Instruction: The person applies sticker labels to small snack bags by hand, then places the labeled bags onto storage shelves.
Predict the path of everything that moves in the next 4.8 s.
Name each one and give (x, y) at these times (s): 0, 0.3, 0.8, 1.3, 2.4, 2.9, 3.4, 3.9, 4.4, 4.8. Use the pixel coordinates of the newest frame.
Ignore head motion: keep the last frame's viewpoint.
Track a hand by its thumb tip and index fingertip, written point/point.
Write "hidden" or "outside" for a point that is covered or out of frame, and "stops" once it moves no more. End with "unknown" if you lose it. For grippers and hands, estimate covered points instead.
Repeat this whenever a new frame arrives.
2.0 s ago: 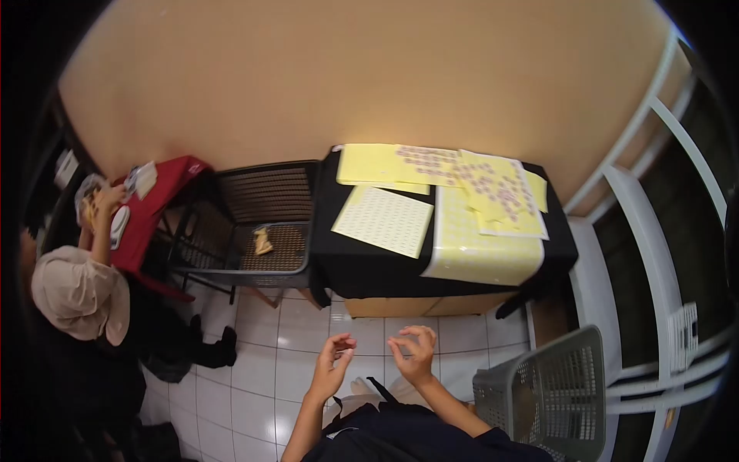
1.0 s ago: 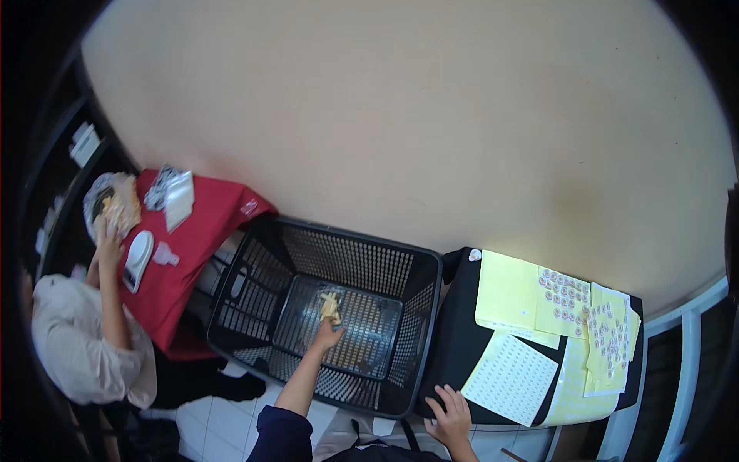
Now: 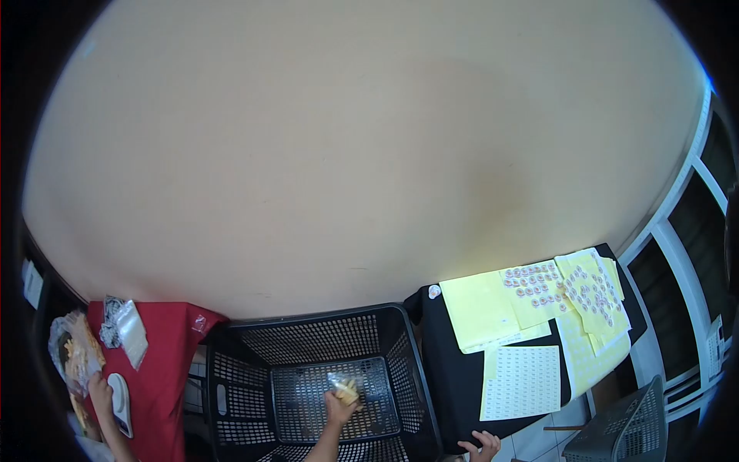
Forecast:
clear zip bag of yellow snack sticks: (344, 390) (385, 380) (546, 371) (592, 375) (606, 381) (608, 386) (603, 390) (602, 388) (598, 385) (598, 380)
left hand: (357, 403)/(334, 392) (404, 393)/(372, 380) (561, 384)/(532, 364) (594, 363)/(593, 358) (613, 366)/(612, 362) (615, 373)/(616, 371) (613, 376)/(607, 360) (613, 376)/(605, 359) (609, 373)/(601, 355) (608, 370)/(597, 353)
right hand: (461, 456)/(462, 444) (462, 419)/(471, 408) (573, 349)/(565, 343) (605, 357)/(602, 353) (617, 363)/(617, 358) (617, 370)/(619, 365) (617, 372)/(616, 369) (616, 372)/(614, 369) (614, 365)/(611, 363) (618, 356)/(614, 357)

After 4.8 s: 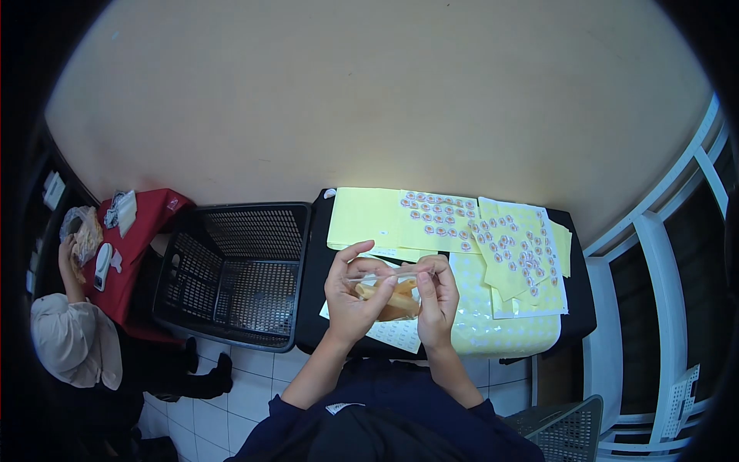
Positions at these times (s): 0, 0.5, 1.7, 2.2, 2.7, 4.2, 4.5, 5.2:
clear zip bag of yellow snack sticks: (393, 296) (396, 293) (402, 277) (413, 279) (415, 300) (394, 284) (372, 252) (391, 225)
left hand: (394, 281)/(370, 244) (399, 278)/(375, 242) (403, 260)/(374, 230) (389, 263)/(391, 259) (407, 285)/(409, 282) (386, 280)/(390, 271) (364, 238)/(390, 240) (388, 218)/(418, 228)
right hand: (421, 274)/(417, 274) (410, 276)/(408, 272) (436, 254)/(423, 252) (453, 263)/(438, 262) (426, 293)/(430, 290) (448, 244)/(444, 240) (455, 231)/(450, 226) (445, 228)/(444, 227)

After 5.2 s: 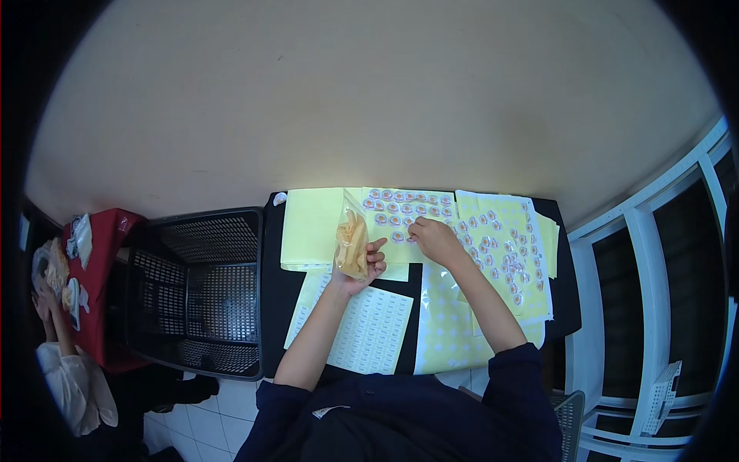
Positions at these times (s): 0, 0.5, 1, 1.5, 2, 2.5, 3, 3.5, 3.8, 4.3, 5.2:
clear zip bag of yellow snack sticks: (351, 239) (368, 246) (368, 252) (360, 258) (361, 254) (358, 261) (378, 278) (370, 305) (272, 297) (262, 341) (252, 328)
round pink logo sticker: (412, 237) (423, 228) (397, 269) (381, 269) (382, 270) (366, 276) (388, 291) (379, 318) (269, 305) hidden hidden
left hand: (347, 231)/(384, 240) (360, 235)/(385, 236) (370, 270)/(357, 243) (365, 284)/(347, 248) (378, 281)/(353, 249) (360, 268)/(347, 254) (392, 295)/(370, 266) (373, 311)/(361, 283) (261, 303)/(265, 286) (251, 351)/(263, 329) (241, 332)/(254, 315)
right hand: (416, 236)/(416, 234) (428, 229)/(430, 225) (399, 272)/(407, 278) (384, 272)/(393, 279) (384, 270)/(393, 279) (374, 282)/(401, 282) (396, 286)/(419, 281) (381, 323)/(405, 307) (358, 328)/(372, 302) (312, 325)/(301, 303) (306, 318)/(298, 303)

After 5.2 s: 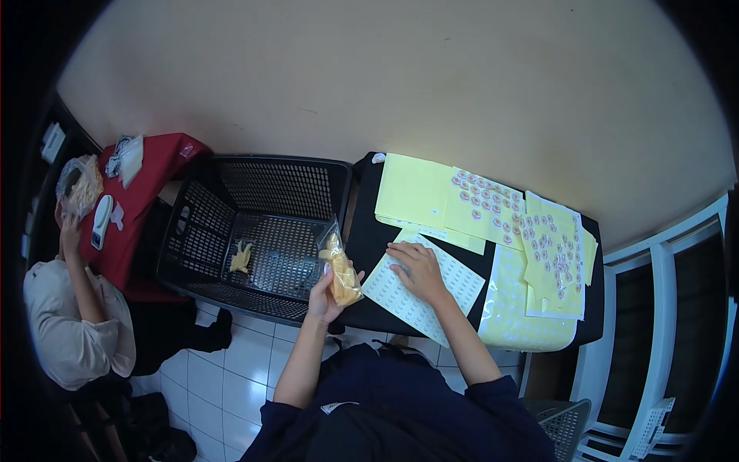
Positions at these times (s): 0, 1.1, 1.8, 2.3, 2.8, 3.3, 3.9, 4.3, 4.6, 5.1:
clear zip bag of yellow snack sticks: (339, 268) (363, 226) (371, 229) (372, 237) (370, 243) (376, 258) (382, 261) (411, 290) (437, 315) (419, 330)
round pink logo sticker: hidden hidden hidden (372, 242) (376, 254) (387, 268) (402, 288) (414, 304) (442, 324) (421, 339)
small white printed label: hidden hidden (388, 253) (418, 241) (401, 238) (378, 245) (405, 263) (422, 274) (434, 282) (414, 299)
left hand: (329, 269)/(342, 256) (355, 223)/(371, 216) (360, 225)/(379, 221) (380, 244)/(367, 222) (377, 256)/(361, 222) (392, 275)/(387, 239) (397, 281)/(395, 245) (404, 266)/(422, 262) (423, 280)/(436, 282) (391, 303)/(404, 295)
right hand: (395, 268)/(391, 252) (390, 271)/(392, 243) (395, 263)/(394, 254) (424, 238)/(426, 237) (408, 234)/(417, 213) (387, 251)/(391, 212) (386, 253)/(406, 217) (410, 269)/(441, 233) (460, 284)/(488, 255) (435, 362)/(446, 326)

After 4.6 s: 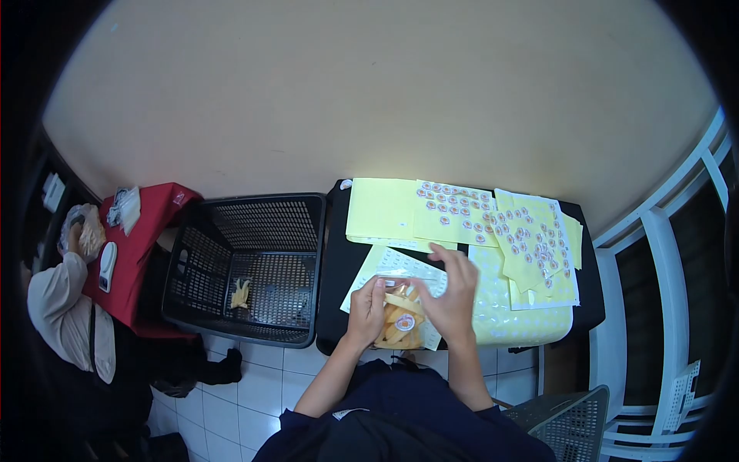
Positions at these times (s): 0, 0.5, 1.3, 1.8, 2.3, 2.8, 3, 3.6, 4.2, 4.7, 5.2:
clear zip bag of yellow snack sticks: (398, 314) (389, 332) (457, 454) outside hidden hidden hidden hidden hidden hidden hidden
round pink logo sticker: (404, 322) (391, 341) outside outside hidden hidden hidden hidden hidden hidden hidden
small white printed label: (390, 283) (377, 303) hidden hidden hidden hidden hidden hidden hidden hidden hidden
left hand: (381, 283)/(397, 285) (357, 309)/(370, 301) (452, 461)/(460, 448) outside outside outside outside outside outside outside outside
right hand: (414, 282)/(434, 250) (405, 361)/(413, 326) outside outside unknown

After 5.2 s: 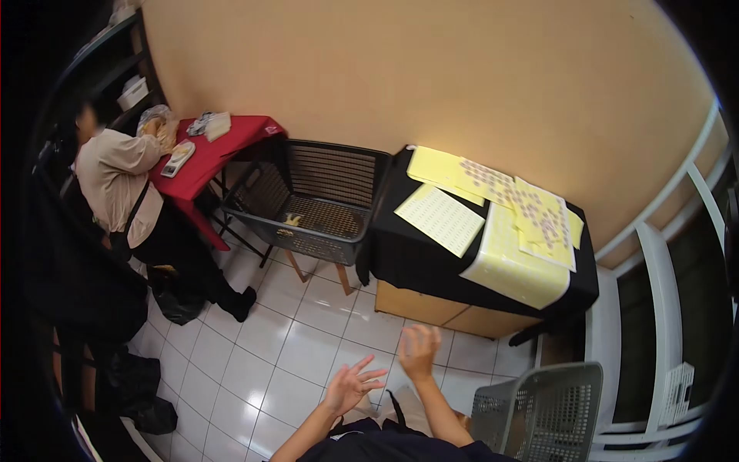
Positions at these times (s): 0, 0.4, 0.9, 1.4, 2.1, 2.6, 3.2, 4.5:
clear zip bag of yellow snack sticks: (292, 219) (292, 219) (292, 219) (292, 216) (349, 147) (400, 165) (428, 155) (443, 147)
left hand: (343, 362)/(374, 360) (290, 278)/(280, 270) (294, 202)/(281, 195) (298, 223)/(284, 215) (356, 160)/(337, 138) (393, 159)/(393, 152) (427, 145)/(428, 144) (441, 145)/(439, 142)
right hand: (404, 340)/(408, 331) (418, 277)/(415, 265) (335, 213)/(336, 203) (340, 203)/(339, 197) (350, 148)/(365, 136) (419, 150)/(416, 153) (436, 147)/(444, 142) (446, 141)/(447, 139)

